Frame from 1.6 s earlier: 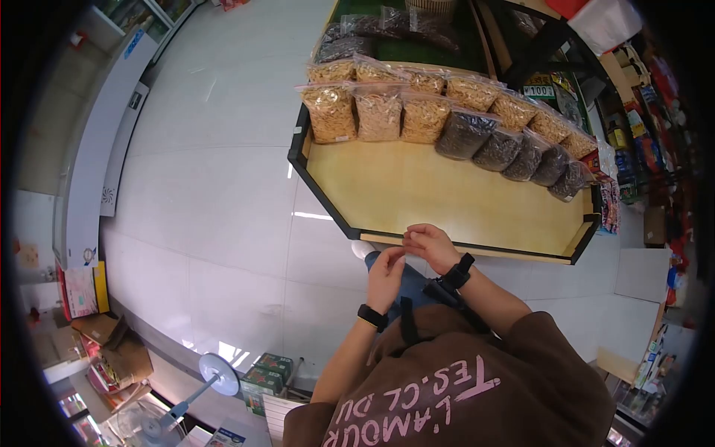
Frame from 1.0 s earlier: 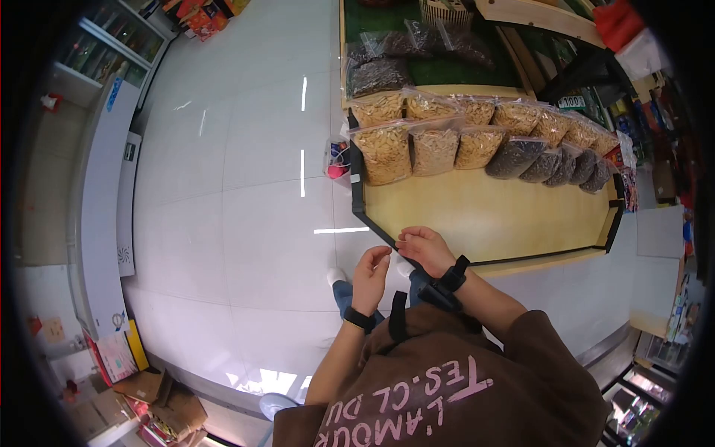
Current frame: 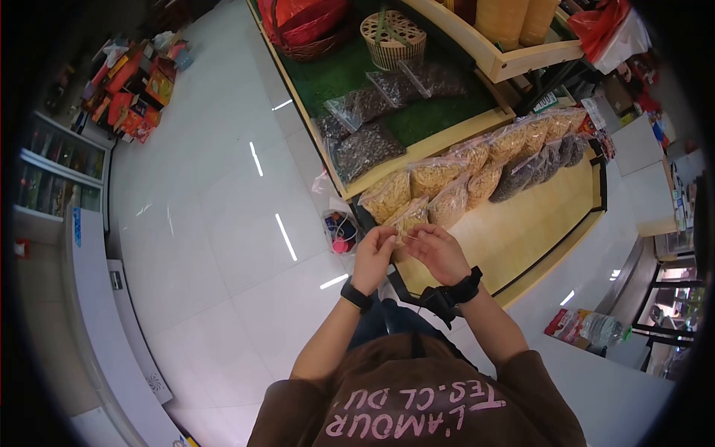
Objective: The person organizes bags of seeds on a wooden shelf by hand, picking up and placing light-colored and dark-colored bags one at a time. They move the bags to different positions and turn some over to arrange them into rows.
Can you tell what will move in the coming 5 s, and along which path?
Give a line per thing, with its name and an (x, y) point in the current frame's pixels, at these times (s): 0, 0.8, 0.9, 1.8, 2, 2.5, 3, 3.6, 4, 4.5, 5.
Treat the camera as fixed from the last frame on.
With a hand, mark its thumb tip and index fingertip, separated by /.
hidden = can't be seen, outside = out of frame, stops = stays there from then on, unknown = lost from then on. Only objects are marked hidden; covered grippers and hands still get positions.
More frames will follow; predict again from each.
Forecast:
clear zip bag of dark seeds: (436, 78) (436, 78) (436, 78) (416, 77) (403, 98) (395, 200) (410, 323) (507, 339) (564, 327) (584, 269) (601, 219)
left hand: (392, 239)/(395, 232) (396, 91)/(398, 91) (397, 90)/(400, 91) (412, 102)/(405, 87) (396, 115)/(399, 92) (379, 208)/(379, 187) (409, 353)/(406, 316) (508, 364)/(507, 335) (568, 346)/(563, 324) (592, 282)/(586, 267) (607, 225)/(602, 217)
right hand: (423, 233)/(416, 229) (429, 100)/(431, 105) (429, 95)/(430, 103) (438, 70)/(440, 69) (434, 80)/(427, 81) (414, 251)/(441, 200) (436, 365)/(455, 321) (520, 370)/(531, 339) (574, 352)/(580, 321) (593, 286)/(591, 262) (604, 230)/(601, 217)

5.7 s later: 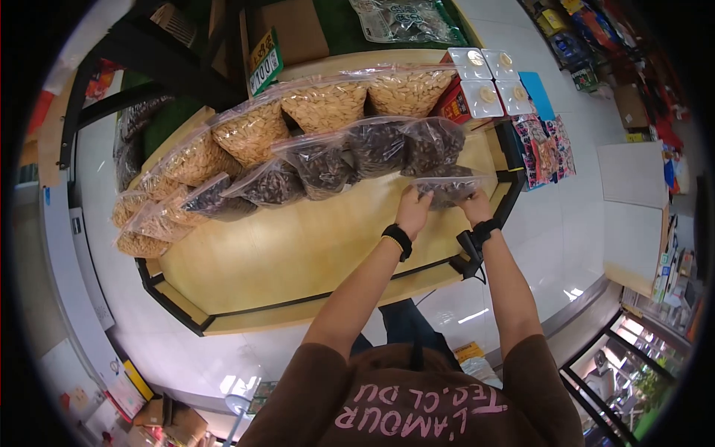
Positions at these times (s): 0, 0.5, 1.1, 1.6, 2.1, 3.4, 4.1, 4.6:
clear zip bag of dark seeds: (140, 114) (140, 114) (140, 114) (140, 114) (140, 114) (140, 114) (139, 102) (97, 133)
left hand: (429, 190)/(428, 184) (431, 192)/(417, 175) (367, 264)/(372, 246) (206, 396)/(206, 385) (150, 379)/(148, 371) (74, 253)/(76, 251) (130, 120)/(133, 126) (94, 138)/(91, 143)
right hand: (453, 196)/(453, 185) (436, 207)/(449, 183) (397, 266)/(394, 253) (217, 392)/(212, 383) (154, 375)/(152, 370) (77, 262)/(78, 256) (96, 162)/(106, 156) (90, 169)/(96, 154)

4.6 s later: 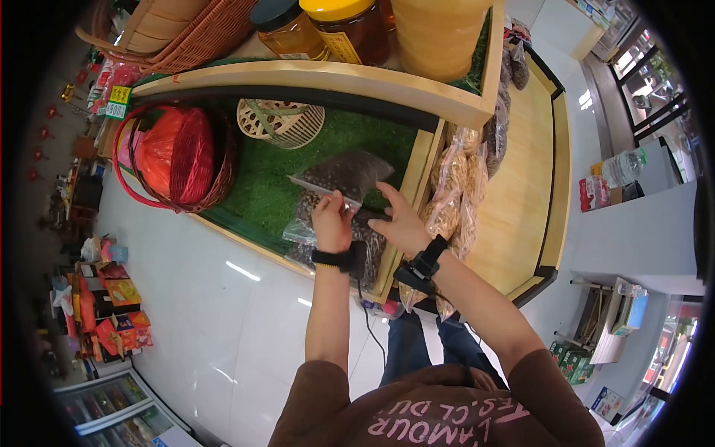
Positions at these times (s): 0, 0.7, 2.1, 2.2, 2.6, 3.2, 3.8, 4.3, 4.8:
clear zip bag of dark seeds: (341, 179) (498, 306) (609, 168) (603, 159) (558, 101) (512, 82) (509, 78) (513, 75) (515, 78)
left hand: (336, 191)/(337, 199) (526, 363)/(526, 358) (627, 183)/(611, 169) (621, 172)/(605, 159) (575, 107)/(560, 100) (527, 84)/(510, 81) (522, 82)/(506, 80) (534, 84)/(519, 82) (584, 145)/(575, 141)
right hand: (374, 222)/(379, 185) (521, 336)/(539, 300) (629, 173)/(616, 149) (624, 160)/(609, 140) (575, 95)/(561, 81) (524, 75)/(516, 65) (522, 70)/(516, 60) (527, 72)/(520, 60) (576, 132)/(569, 125)

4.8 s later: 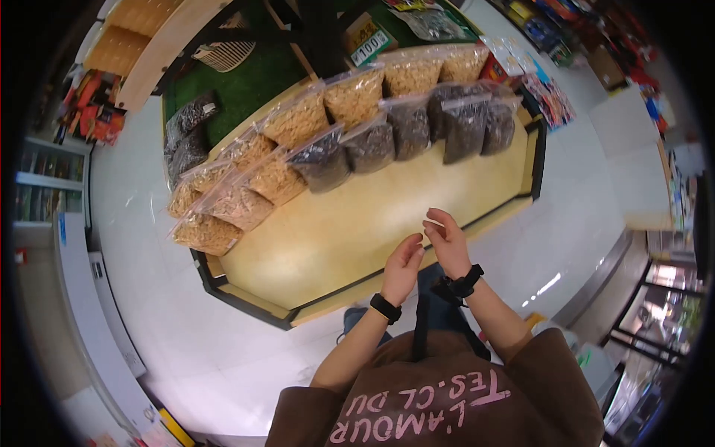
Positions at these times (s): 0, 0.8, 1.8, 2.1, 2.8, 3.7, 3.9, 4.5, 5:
clear zip bag of dark seeds: (192, 116) (192, 116) (192, 116) (192, 116) (190, 121) (139, 129) (106, 153) (119, 314) (160, 358)
left hand: (420, 251)/(420, 236) (285, 322)/(283, 308) (137, 266)/(137, 258) (129, 236)/(130, 229) (165, 127)/(168, 123) (127, 108)/(127, 109) (98, 137)/(99, 136) (118, 320)/(127, 308) (152, 361)/(166, 350)
right hand: (427, 227)/(430, 210) (288, 322)/(285, 309) (135, 269)/(135, 260) (126, 238)/(128, 231) (161, 152)/(170, 151) (129, 133)/(132, 130) (94, 171)/(96, 165) (110, 344)/(112, 335) (147, 374)/(168, 379)

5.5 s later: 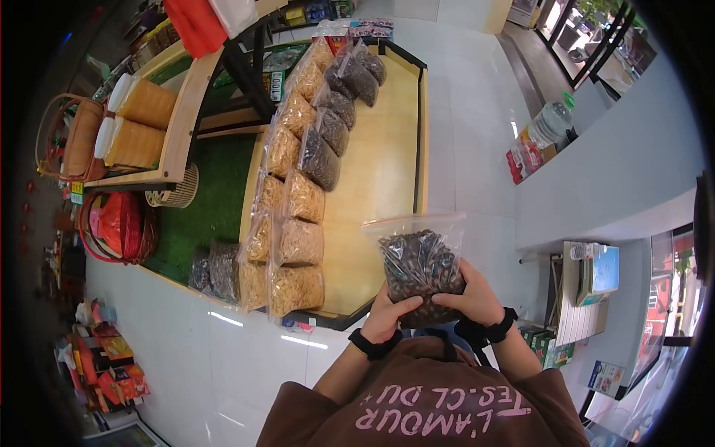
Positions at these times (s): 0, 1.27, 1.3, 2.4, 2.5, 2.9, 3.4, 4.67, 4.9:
clear zip bag of dark seeds: (421, 272) (428, 93) (426, 91) (353, 104) (353, 105) (350, 111) stops
left hand: (419, 299)/(413, 270) (443, 102)/(423, 97) (439, 99)/(419, 95) (352, 106)/(344, 108) (351, 107)/(344, 112) (362, 111)/(360, 118) (375, 103)/(368, 110) (456, 236)/(449, 232) (422, 311)/(413, 304)
right hand: (436, 299)/(442, 260) (448, 92)/(432, 88) (444, 89)/(429, 86) (360, 92)/(355, 92) (358, 91)/(353, 90) (367, 107)/(359, 105) (371, 99)/(367, 100) (462, 224)/(451, 224) (422, 299)/(412, 298)

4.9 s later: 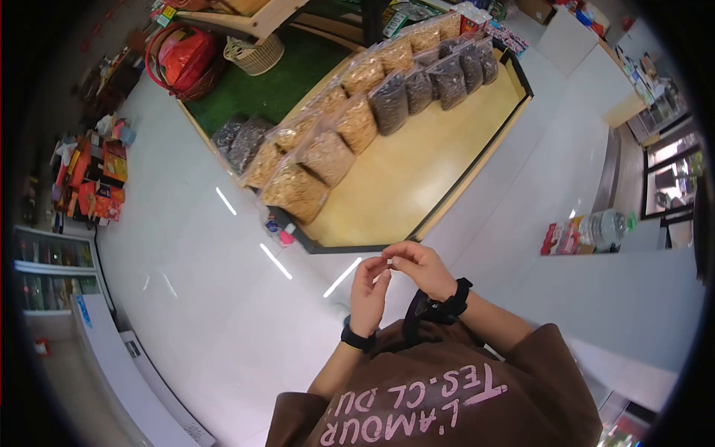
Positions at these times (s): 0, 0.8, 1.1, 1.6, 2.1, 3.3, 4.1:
clear zip bag of dark seeds: (249, 142) (249, 142) (249, 142) (249, 142) (243, 136) (184, 213) (304, 323)
left hand: (387, 271)/(384, 259) (213, 255)/(215, 250) (193, 208)/(196, 204) (226, 156)/(230, 161) (223, 140)/(222, 142) (169, 210)/(180, 167) (285, 339)/(301, 312)
right hand: (395, 260)/(387, 253) (213, 247)/(209, 242) (200, 199)/(199, 196) (201, 165)/(204, 160) (216, 166)/(223, 160) (150, 207)/(150, 202) (271, 370)/(308, 349)

